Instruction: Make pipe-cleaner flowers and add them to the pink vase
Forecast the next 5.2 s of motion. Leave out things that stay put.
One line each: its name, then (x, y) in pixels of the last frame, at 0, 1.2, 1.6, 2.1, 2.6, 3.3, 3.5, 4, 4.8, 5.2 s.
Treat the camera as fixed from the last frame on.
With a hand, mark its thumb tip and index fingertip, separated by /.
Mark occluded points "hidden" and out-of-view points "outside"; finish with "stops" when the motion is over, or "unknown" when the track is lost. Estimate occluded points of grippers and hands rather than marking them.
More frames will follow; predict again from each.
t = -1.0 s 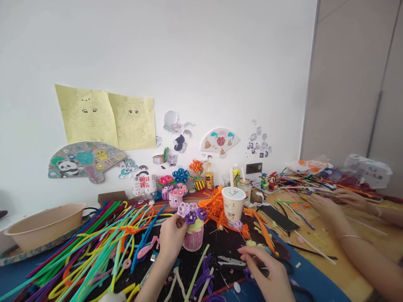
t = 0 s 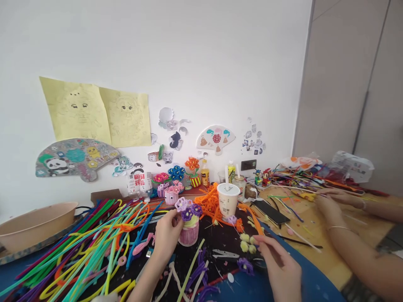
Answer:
pink pipe-cleaner vase: (189, 232) (189, 232) (189, 232) (189, 232) (189, 232) (189, 232) (189, 232) (189, 232) (187, 231) (192, 223)
dark purple pipe-cleaner flower: (245, 266) (207, 218) (198, 205) (201, 204) (200, 208) (202, 208) (198, 209) (193, 213) (155, 210) (182, 233)
left hand: (181, 219)/(184, 219) (197, 235)/(202, 235) (194, 226)/(193, 236) (199, 223)/(197, 232) (193, 218)/(191, 218) (186, 221)/(181, 233) (195, 225)/(197, 228) (184, 214)/(185, 224) (174, 215)/(176, 217) (184, 228)/(189, 231)
right hand: (261, 242)/(256, 241) (206, 208)/(203, 215) (200, 216)/(196, 219) (195, 217)/(194, 215) (198, 218)/(194, 219) (202, 218)/(201, 224) (198, 220)/(198, 226) (204, 222)/(208, 206) (182, 232)/(192, 215) (185, 221)/(197, 210)

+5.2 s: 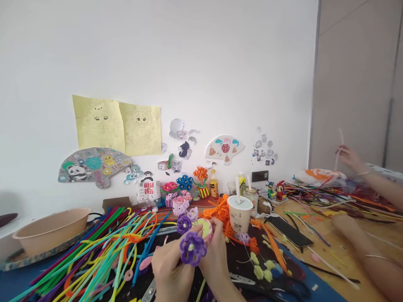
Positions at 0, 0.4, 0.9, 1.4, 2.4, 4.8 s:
pink pipe-cleaner vase: (203, 237) (213, 235) (212, 236) (212, 240) (211, 243) hidden
dark purple pipe-cleaner flower: (193, 248) (198, 244) (192, 232) (202, 233) (201, 232) (213, 232)
left hand: (195, 242)/(200, 247) (191, 244)/(197, 258) (192, 240)/(193, 252) (194, 239)/(196, 245) (197, 245)/(199, 246) (207, 252)/(222, 241)

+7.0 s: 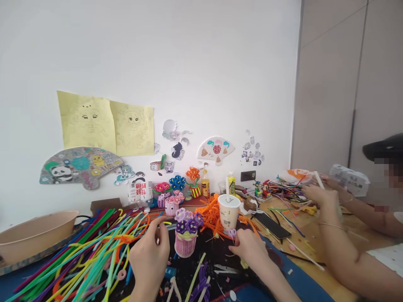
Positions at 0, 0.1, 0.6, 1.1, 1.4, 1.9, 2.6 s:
dark purple pipe-cleaner flower: (198, 220) (198, 220) (198, 220) (198, 220) (198, 220) (198, 220) (196, 212)
light purple pipe-cleaner flower: (232, 233) (233, 236) (229, 226) (233, 214) (208, 219) (155, 209) (135, 209)
left hand: (162, 226)/(164, 221) (161, 226)/(164, 222) (163, 226)/(166, 223) (183, 231)/(188, 233) (194, 231)/(196, 225) (170, 219)/(171, 225) (148, 217)/(147, 218)
right hand: (236, 245)/(239, 245) (237, 247)/(237, 245) (236, 240)/(239, 247) (228, 219)/(225, 225) (207, 231)/(208, 237) (203, 245)/(206, 239) (182, 247)/(185, 226)

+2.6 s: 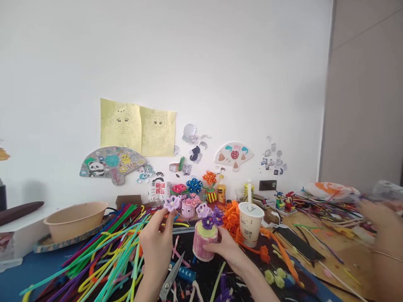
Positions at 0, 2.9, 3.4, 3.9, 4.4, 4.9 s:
pink pipe-cleaner vase: (205, 242) (205, 277) (207, 276) (207, 272) (200, 269) (200, 273)
dark purple pipe-cleaner flower: (217, 215) (225, 249) (227, 249) (228, 248) (210, 240) (206, 245)
light purple pipe-cleaner flower: (172, 203) (205, 210) (210, 213) (210, 213) (202, 208) (199, 211)
left hand: (175, 213)/(173, 214) (204, 222)/(202, 236) (204, 225)/(208, 228) (205, 227)/(207, 230) (196, 218)/(194, 223) (191, 224)/(189, 228)
right hand: (203, 249)/(205, 229) (205, 255)/(194, 244) (224, 298)/(196, 238) (209, 264)/(195, 244) (200, 289)/(192, 237) outside/(186, 239)

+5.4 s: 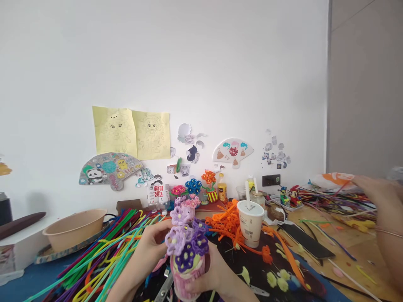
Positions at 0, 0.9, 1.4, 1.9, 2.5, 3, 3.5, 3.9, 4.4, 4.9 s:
pink pipe-cleaner vase: (188, 279) (188, 279) (190, 278) (193, 277) (193, 276) (193, 275) (195, 274) (194, 273) (194, 275) (193, 277)
dark purple pipe-cleaner flower: (200, 242) (198, 248) (200, 235) (202, 229) (203, 233) (204, 239) (198, 248) stops
light purple pipe-cleaner flower: (180, 216) (190, 217) (187, 209) (190, 209) (191, 212) (168, 221) (184, 219) (186, 217) (187, 221) (181, 224)
left hand: (186, 243)/(185, 236) (181, 248)/(189, 243) (181, 244)/(185, 243) (186, 245)/(186, 245) (184, 246)/(182, 245) (181, 242)/(183, 229) (182, 245)/(182, 253) (186, 242)/(190, 251) (189, 243)/(185, 259) (189, 248)/(176, 266)
right hand: (188, 299)/(182, 240) (187, 300)/(186, 242) (192, 298)/(183, 244) (198, 289)/(189, 242) (198, 298)/(189, 243) (194, 297)/(191, 237) (192, 297)/(190, 233) (190, 298)/(191, 235) (191, 297)/(190, 236) (190, 298)/(189, 238)

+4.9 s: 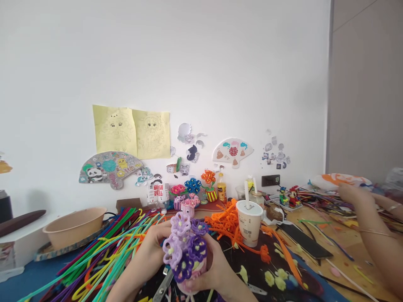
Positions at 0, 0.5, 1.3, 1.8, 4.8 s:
pink pipe-cleaner vase: (192, 275) (192, 271) (191, 272) (193, 266) hidden
dark purple pipe-cleaner flower: (197, 248) (191, 255) (191, 262) (199, 238) hidden
light purple pipe-cleaner flower: (181, 223) (178, 227) (172, 234) (176, 209) (188, 212)
left hand: (188, 246)/(175, 264) (179, 232)/(182, 234) (170, 210)/(167, 222) (187, 232)/(185, 234) (199, 239)/(197, 247)
right hand: (188, 296)/(188, 237) (188, 297)/(188, 234) (187, 298)/(190, 236) (205, 278)/(193, 228) unknown

